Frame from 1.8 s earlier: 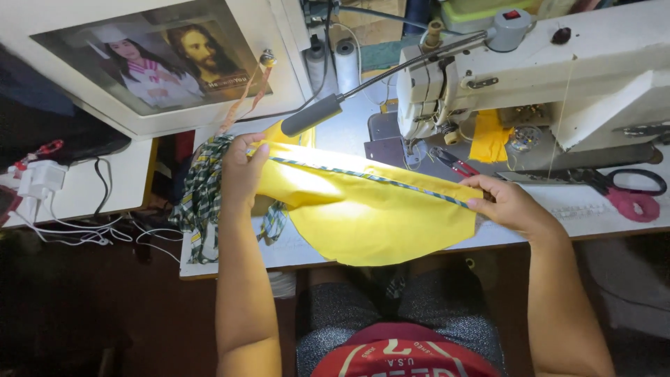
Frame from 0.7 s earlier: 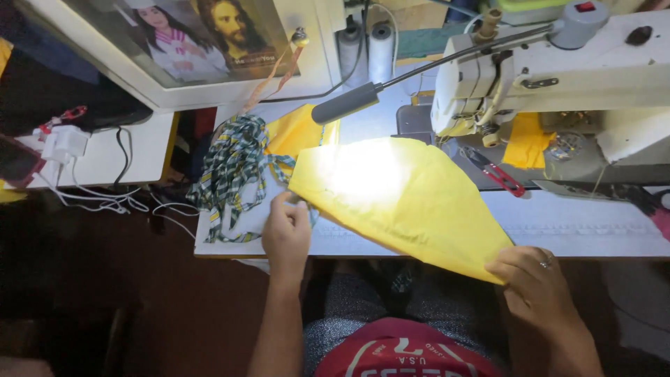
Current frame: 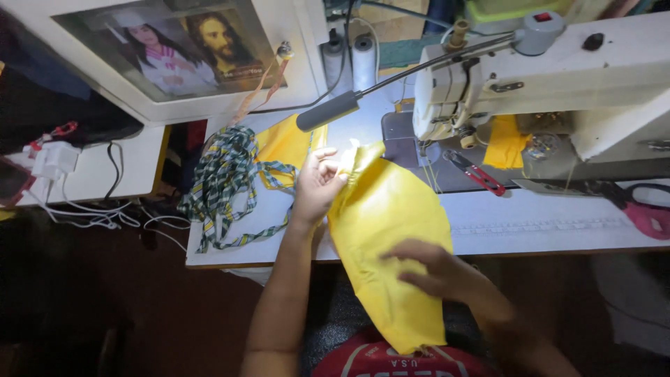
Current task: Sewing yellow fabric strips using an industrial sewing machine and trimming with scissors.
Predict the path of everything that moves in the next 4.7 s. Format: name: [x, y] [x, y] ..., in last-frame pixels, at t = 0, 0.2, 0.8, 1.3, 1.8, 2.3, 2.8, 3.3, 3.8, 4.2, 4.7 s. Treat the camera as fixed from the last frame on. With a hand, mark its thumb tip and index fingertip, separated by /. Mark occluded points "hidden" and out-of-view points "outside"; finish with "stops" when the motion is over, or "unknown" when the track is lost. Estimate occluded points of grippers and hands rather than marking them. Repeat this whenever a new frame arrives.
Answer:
yellow fabric piece with plaid trim: [387, 241] [391, 249] [392, 245] [400, 234] [401, 238] [411, 232] [437, 230] [444, 209] [430, 229] [431, 261] [429, 246]
left hand: [346, 178]/[335, 152] [371, 186]/[368, 155] [377, 202]/[379, 174] [362, 193]/[371, 154] [379, 204]/[386, 157] [372, 210]/[385, 168] [412, 256]/[419, 252] [334, 275]/[381, 257] [354, 273]/[359, 273] [417, 236]/[415, 233] [418, 233]/[415, 234]
right hand: [396, 272]/[386, 254] [382, 183]/[388, 151] [450, 151]/[446, 158] [426, 326]/[414, 283] [394, 194]/[400, 185] [499, 190]/[510, 175] [428, 196]/[433, 188] [490, 135]/[499, 140] [478, 153]/[485, 156] [441, 222]/[431, 191] [419, 243]/[423, 193]

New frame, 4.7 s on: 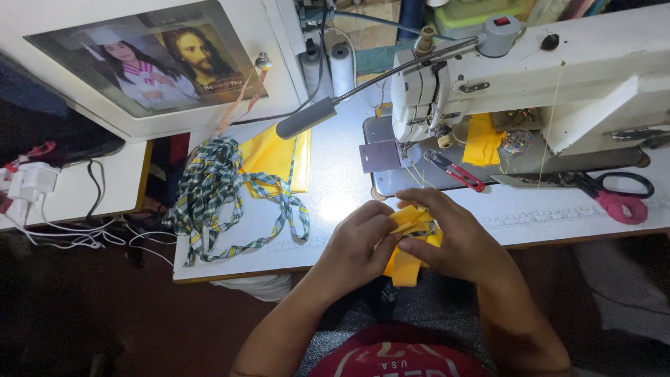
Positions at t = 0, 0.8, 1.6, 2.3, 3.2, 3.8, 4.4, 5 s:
yellow fabric piece with plaid trim: [410, 243] [363, 240] [383, 254] [362, 234] [374, 239] [384, 237] [348, 233] [354, 237]
gray gooseneck lamp: [306, 117] [306, 117] [306, 117] [302, 121] [312, 133] stops
left hand: [399, 231]/[396, 232] [314, 205]/[308, 189] [398, 200]/[399, 200] [351, 117]/[321, 118] [388, 196]/[381, 176] [370, 222]/[364, 206] [381, 221]/[383, 196] [396, 203]/[393, 192]
right hand: [402, 241]/[402, 192] [420, 208]/[429, 193] [400, 212]/[406, 209] [391, 203]/[394, 202] [389, 202]/[393, 197] [409, 191]/[410, 188] [403, 194]/[405, 195] [404, 234]/[420, 212]

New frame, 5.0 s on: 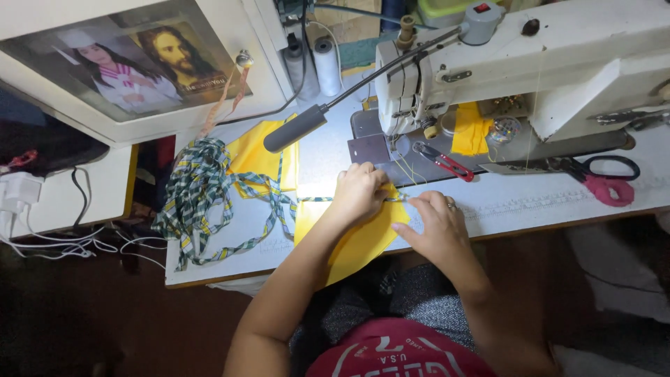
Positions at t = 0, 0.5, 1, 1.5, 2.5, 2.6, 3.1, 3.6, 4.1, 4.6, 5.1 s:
yellow fabric piece with plaid trim: [345, 230] [368, 229] [382, 232] [394, 235] [331, 234] [337, 228] [345, 219] [345, 214] [346, 216] [348, 217] [355, 217]
left hand: [386, 195]/[383, 184] [365, 186]/[367, 185] [354, 194]/[355, 194] [360, 206]/[364, 206] [361, 181]/[357, 179] [372, 176]/[366, 176] [382, 175]/[373, 177] [384, 174]/[378, 174] [381, 170]/[379, 169] [383, 166]/[379, 166] [390, 171]/[388, 169]
right hand: [395, 226]/[410, 203] [389, 208]/[396, 208] [399, 208]/[411, 224] [412, 207]/[415, 214] [375, 223]/[386, 232] [379, 220]/[390, 228] [385, 190]/[390, 157] [429, 179]/[421, 178] [380, 203]/[396, 195] [390, 190]/[400, 196] [395, 174]/[399, 162]

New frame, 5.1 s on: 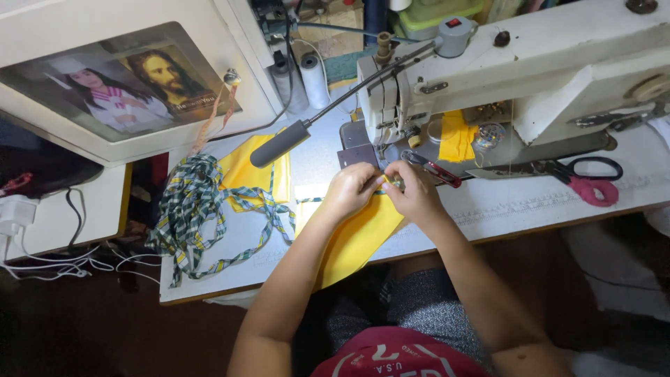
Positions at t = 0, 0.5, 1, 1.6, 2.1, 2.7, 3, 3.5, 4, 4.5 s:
yellow fabric piece with plaid trim: [349, 228] [350, 234] [343, 224] [333, 220] [329, 211] [325, 200] [324, 207] [326, 203] [325, 199] [326, 197]
left hand: [381, 181]/[379, 179] [317, 208]/[314, 198] [300, 190]/[297, 185] [376, 204]/[371, 180] [379, 205]/[379, 176] [375, 204]/[383, 174] [376, 215]/[383, 183] [376, 209]/[385, 176] [378, 195]/[382, 166] [380, 190]/[380, 164]
right hand: [386, 184]/[389, 172] [387, 186]/[387, 180] [387, 182]/[384, 180] [385, 184]/[382, 180] [400, 166]/[394, 154] [396, 173]/[392, 169] [389, 187]/[390, 169] [395, 183]/[389, 174] [403, 169]/[396, 161] [544, 114]/[540, 109]

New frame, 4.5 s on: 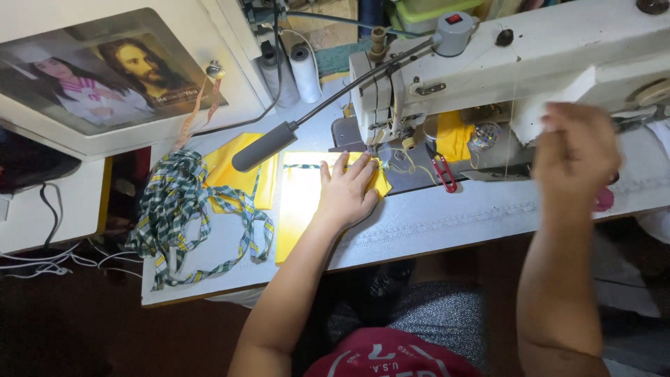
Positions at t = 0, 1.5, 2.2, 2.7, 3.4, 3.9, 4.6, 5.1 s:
yellow fabric piece with plaid trim: [317, 196] [322, 188] [321, 190] [321, 187] [325, 183] [328, 186] [321, 194] [322, 191]
left hand: [373, 189]/[374, 161] [375, 186]/[372, 160] [375, 187]/[375, 160] [375, 186]/[374, 160] [378, 183]/[375, 159] [380, 183]/[378, 159] [372, 189]/[374, 163] [382, 200]/[378, 187]
right hand: [549, 116]/[544, 111] outside [560, 10]/[553, 13] outside outside outside [606, 133]/[597, 123] [403, 191]/[393, 181]

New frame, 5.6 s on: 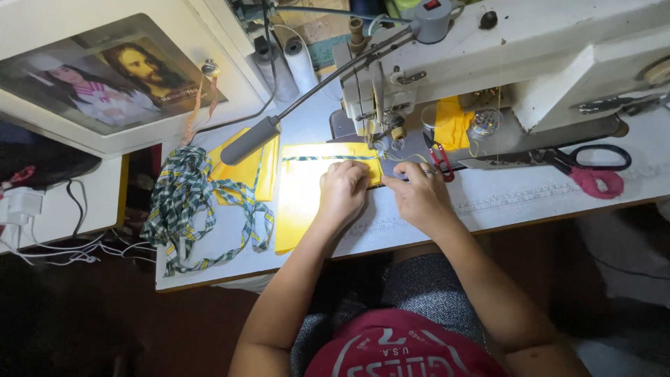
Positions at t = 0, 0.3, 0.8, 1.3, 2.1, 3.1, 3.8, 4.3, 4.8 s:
left hand: [367, 178]/[368, 179] [365, 175]/[365, 174] [373, 176]/[372, 176] [369, 178]/[371, 179] [371, 177]/[372, 158] stops
right hand: [399, 183]/[385, 180] [391, 189]/[379, 181] [385, 199]/[379, 191] [386, 199]/[376, 193] [381, 159]/[384, 139] [595, 124]/[604, 109] [580, 113]/[596, 94] stops

